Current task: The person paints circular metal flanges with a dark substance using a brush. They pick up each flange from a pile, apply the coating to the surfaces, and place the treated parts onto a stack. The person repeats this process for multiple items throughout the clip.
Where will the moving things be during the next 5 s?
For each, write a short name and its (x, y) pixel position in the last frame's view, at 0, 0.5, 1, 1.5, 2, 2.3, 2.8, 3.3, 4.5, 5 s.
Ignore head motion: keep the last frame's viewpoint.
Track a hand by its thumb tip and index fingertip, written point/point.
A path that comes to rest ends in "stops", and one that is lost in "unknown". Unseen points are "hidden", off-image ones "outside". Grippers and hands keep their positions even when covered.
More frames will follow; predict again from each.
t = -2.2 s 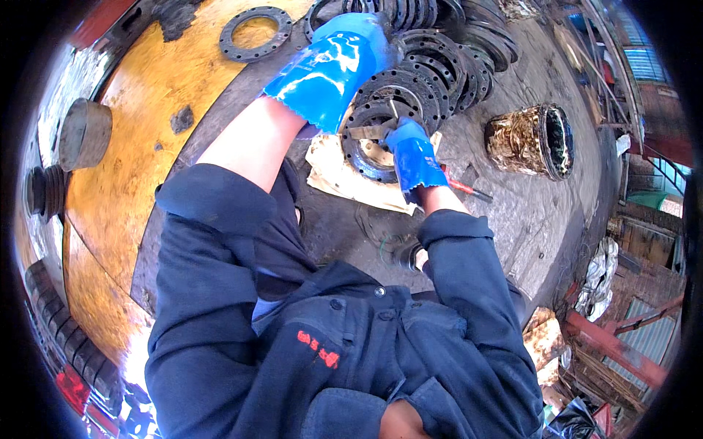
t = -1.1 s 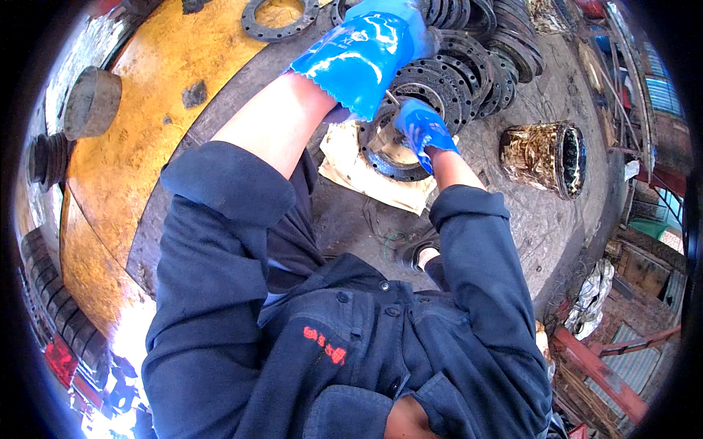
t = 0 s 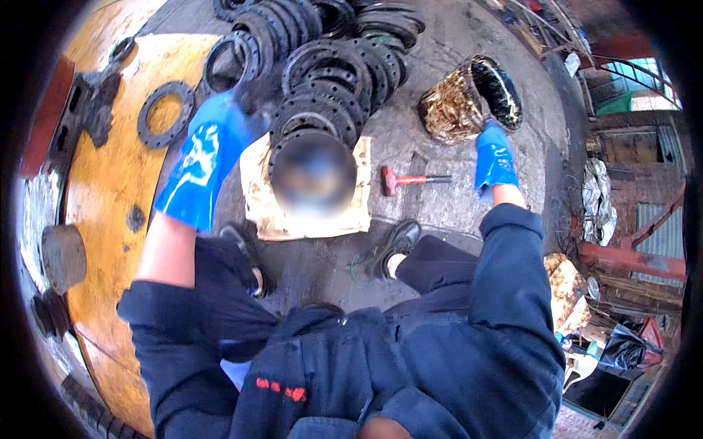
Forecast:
flat metal scraper blade: (484, 109) (387, 158) (370, 200) (372, 184) (335, 209) (342, 212) (318, 202) (305, 190) (294, 144) (335, 176)
long steel bolt punch: (493, 123) (431, 140) (401, 186) (408, 165) (370, 197) (382, 213) (363, 200) hidden hidden hidden
left hand: (249, 117)/(241, 105) (249, 103)/(236, 104) (253, 112)/(239, 114) (253, 116)/(244, 112) (255, 116)/(245, 112) (254, 119)/(243, 116) (247, 121)/(235, 117) (239, 117)/(229, 117) (239, 112)/(238, 116) (254, 110)/(252, 108)
right hand: (487, 130)/(487, 125) (415, 157)/(409, 153) (381, 197)/(378, 196) (389, 184)/(386, 181) (359, 211)/(355, 206) (355, 219)/(351, 214) (338, 215)/(334, 210) (333, 190)/(331, 188) (301, 136)/(305, 129) (354, 162)/(353, 160)

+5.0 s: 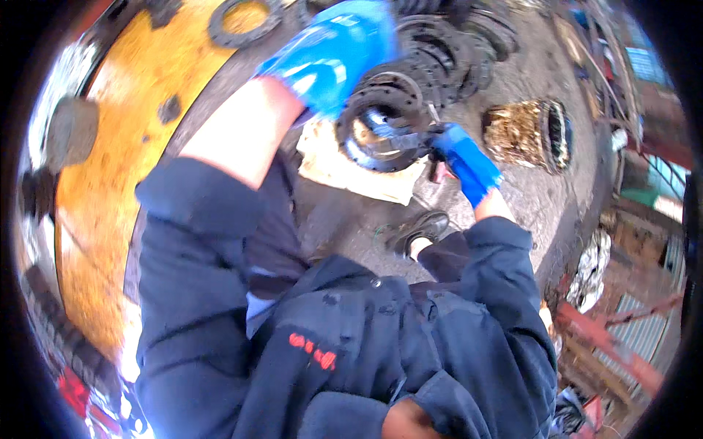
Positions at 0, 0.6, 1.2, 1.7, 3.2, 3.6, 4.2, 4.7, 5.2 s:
flat metal scraper blade: (403, 140) (551, 140) (562, 148) (561, 157) (418, 150) (386, 129) (372, 127) (375, 153) hidden
long steel bolt punch: hidden hidden (580, 158) (590, 159) (448, 144) (428, 145) (397, 148) (372, 151) (366, 153)
left hand: (389, 45)/(384, 42) (378, 57)/(373, 48) (387, 59)/(381, 43) (393, 67)/(389, 47) (384, 76)/(381, 60) (365, 100)/(370, 83) (364, 112)/(374, 91) (345, 134)/(346, 128) (345, 132)/(346, 123)
right hand: (427, 136)/(425, 133) (552, 159)/(557, 156) (567, 156)/(565, 156) (575, 166)/(571, 168) (440, 158)/(440, 155) (387, 146)/(389, 140) (381, 145)/(383, 143) (397, 161)/(393, 154) (443, 172)/(442, 173)

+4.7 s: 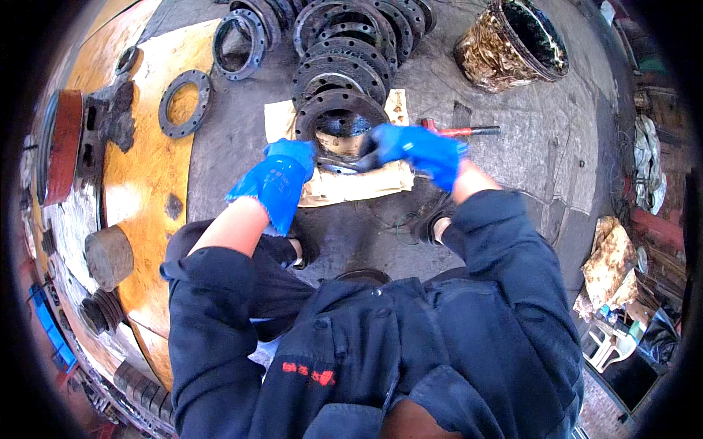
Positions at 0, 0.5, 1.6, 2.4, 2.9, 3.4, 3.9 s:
long steel bolt punch: (338, 164) (336, 167) (342, 130) (350, 147) (356, 157) (360, 165) (383, 135)
red hammer with black grip: (454, 132) (454, 132) (396, 150) (399, 143) (472, 140) (462, 131) (462, 131)
left hand: (303, 162)/(305, 154) (303, 160)/(303, 150) (324, 147)/(326, 136) (320, 150)/(318, 140) (321, 151)/(320, 145) (331, 160)/(328, 155) (349, 139)/(347, 115)
right hand: (366, 161)/(364, 154) (447, 135)/(447, 136) (390, 168)/(408, 165) (386, 167)/(396, 159) (469, 148)/(469, 139) (400, 164)/(393, 137) (392, 162)/(394, 162)

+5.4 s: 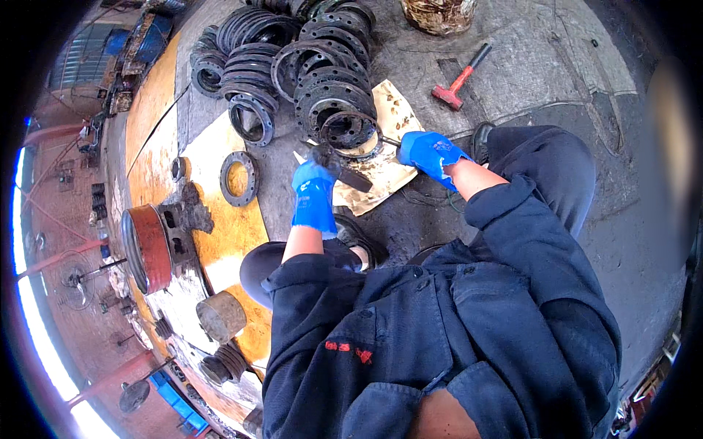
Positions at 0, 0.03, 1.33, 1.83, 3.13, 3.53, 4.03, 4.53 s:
dark metal flange ring with bolt holes: (336, 167) (337, 167) (316, 189) (316, 187) (319, 184) (319, 179) (318, 185) (311, 180)
flat metal scraper blade: hidden hidden (304, 164) (322, 148) (361, 197) (348, 93) outside (423, 11)
long steel bolt punch: (390, 140) (391, 141) (337, 166) hidden (400, 177) (420, 101) (435, 44) outside
left hand: (336, 158)/(322, 152) (333, 160)/(320, 155) (283, 192)/(289, 190) (287, 196)/(290, 193) (291, 182)/(291, 184) (300, 176)/(299, 175) (291, 180)/(290, 180) (289, 172)/(294, 170)
right hand: (400, 155)/(406, 150) (397, 154)/(404, 150) (332, 153)/(312, 154) (346, 135)/(334, 135) (382, 177)/(379, 181) (397, 92)/(392, 106) outside (441, 8)/(436, 4)

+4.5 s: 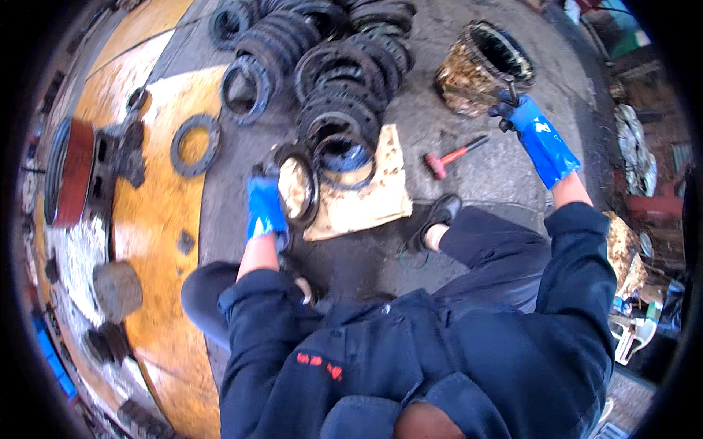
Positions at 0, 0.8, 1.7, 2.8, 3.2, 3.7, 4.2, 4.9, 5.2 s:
flat metal scraper blade: (481, 97) (304, 160) (328, 178) (405, 100) (514, 87) (485, 103) (310, 160) (323, 215) (316, 199)
long steel bolt punch: (513, 95) (325, 160) (353, 169) (471, 104) (498, 101) (526, 99) (338, 155) (374, 217) (374, 212)
left hand: (273, 166)/(276, 165) (259, 169)/(266, 172) (259, 168)/(264, 169) (260, 171)/(263, 176) (259, 169)/(259, 172) (261, 163)/(266, 165) (264, 167)/(262, 173) (266, 166)/(264, 171) (273, 170)/(267, 173)
right hand: (498, 105)/(493, 97) (325, 170)/(316, 159) (347, 183)/(337, 174) (448, 110)/(438, 98) (527, 89)/(530, 86) (511, 116)/(502, 106) (331, 158)/(328, 155) (360, 206)/(355, 210) (354, 202)/(343, 207)

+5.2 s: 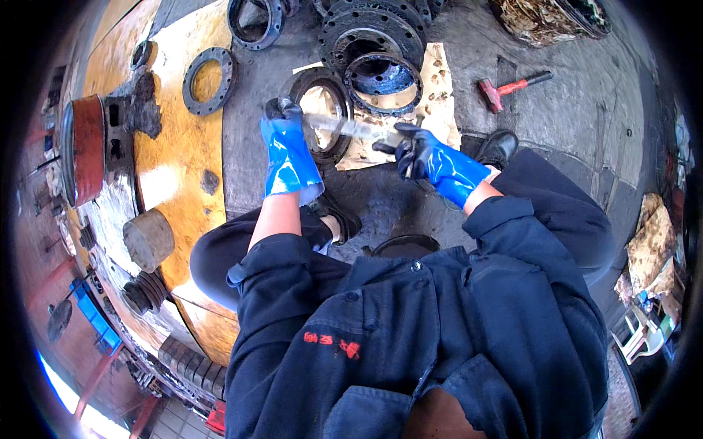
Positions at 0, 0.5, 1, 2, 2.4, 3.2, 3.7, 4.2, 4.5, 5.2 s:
flat metal scraper blade: (345, 127) (368, 131) (359, 152) (369, 147) (364, 152) (578, 20) (541, 23) (372, 108) (364, 89) (308, 93)
long steel bolt punch: (414, 143) (410, 126) (411, 150) (403, 129) (400, 118) (505, 55) (562, 30) (406, 106) (394, 89) (341, 63)
left hand: (289, 100)/(284, 103) (283, 106)/(280, 106) (285, 101)/(281, 101) (283, 101)/(280, 96) (288, 109)/(288, 102) (285, 98)/(292, 97) (275, 96)/(288, 98) (261, 117)/(277, 120) stops
right hand: (390, 130)/(377, 136) (394, 125)/(390, 133) (393, 141)/(390, 147) (386, 137)/(392, 152) (382, 138)/(391, 141) (594, 18)/(590, 21) (555, 34)/(560, 32) (400, 97)/(393, 98) (379, 79)/(375, 79) (332, 84)/(334, 88)

